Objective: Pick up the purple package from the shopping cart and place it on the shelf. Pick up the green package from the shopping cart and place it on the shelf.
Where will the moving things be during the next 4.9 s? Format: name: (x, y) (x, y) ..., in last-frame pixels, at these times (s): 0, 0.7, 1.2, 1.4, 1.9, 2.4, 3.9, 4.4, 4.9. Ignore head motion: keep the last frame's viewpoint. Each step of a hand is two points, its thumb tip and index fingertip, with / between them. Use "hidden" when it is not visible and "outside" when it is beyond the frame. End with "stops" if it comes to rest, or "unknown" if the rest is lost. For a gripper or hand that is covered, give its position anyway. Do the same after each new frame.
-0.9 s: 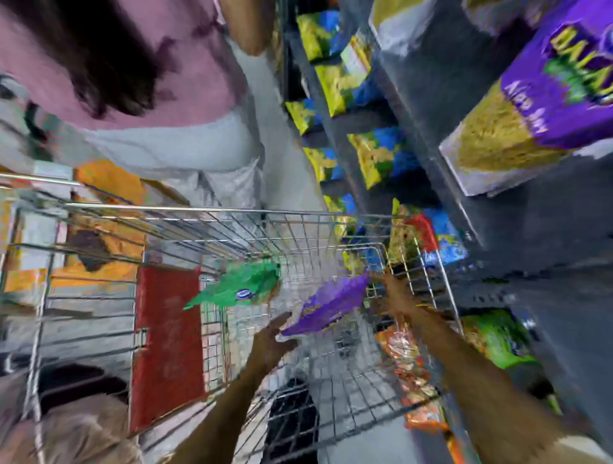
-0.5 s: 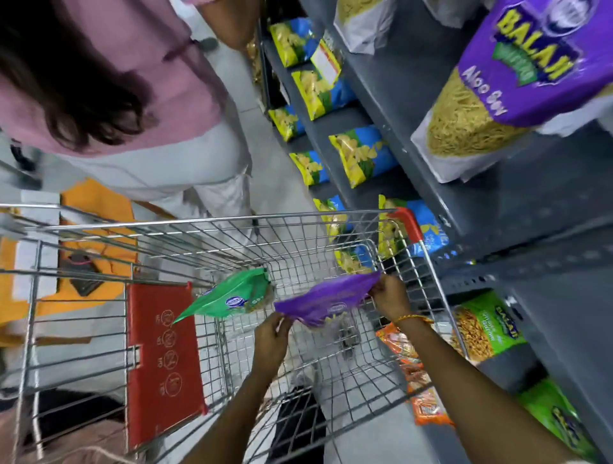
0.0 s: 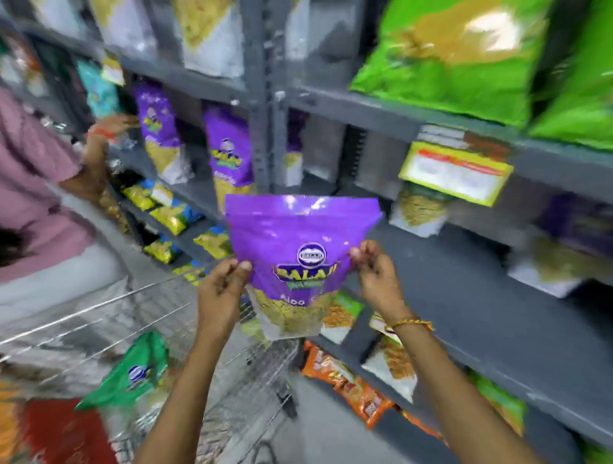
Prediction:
purple Balaji Aloo Sev pouch: (299, 265) outside outside outside (603, 305) outside stops
green Balaji Ratlami Sev pouch: (134, 381) (134, 381) (134, 381) (134, 381) (134, 381) (134, 381) (166, 299) (371, 298) (531, 391)
left hand: (250, 262)/(252, 276) outside (593, 306)/(556, 314) (586, 265)/(568, 282) (568, 259)/(552, 273) (462, 262)/(464, 256) (125, 307)/(129, 305) (318, 250)/(306, 276) (477, 300)/(424, 318)
right hand: (349, 250)/(356, 260) outside outside outside outside outside (210, 294)/(199, 288) (450, 268)/(438, 293) outside

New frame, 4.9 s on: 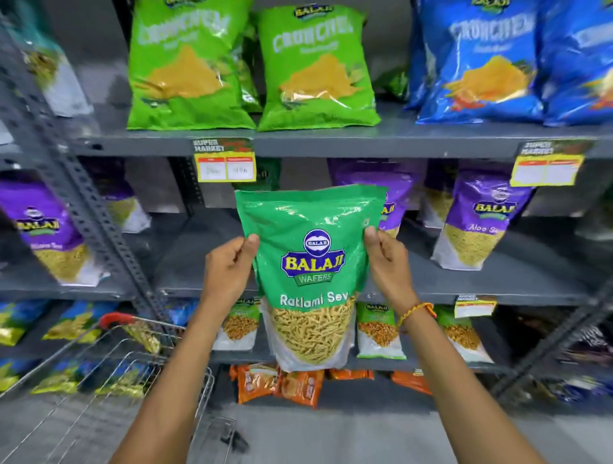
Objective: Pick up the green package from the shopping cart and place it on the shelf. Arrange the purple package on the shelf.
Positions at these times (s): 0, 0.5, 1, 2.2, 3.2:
purple Balaji Aloo Sev pouch: (388, 196) (388, 196) (388, 196) (362, 219) (365, 220)
green Balaji Ratlami Sev pouch: (311, 276) (279, 242) (237, 213) (244, 228) (248, 216)
left hand: (257, 236)/(242, 266) (246, 219)/(245, 240) (207, 206)/(208, 206) (233, 242)/(228, 227) (355, 248)/(329, 231)
right hand: (367, 227)/(370, 255) (322, 214)/(324, 234) (273, 199)/(274, 205) (365, 238)/(379, 231) (459, 260)/(475, 259)

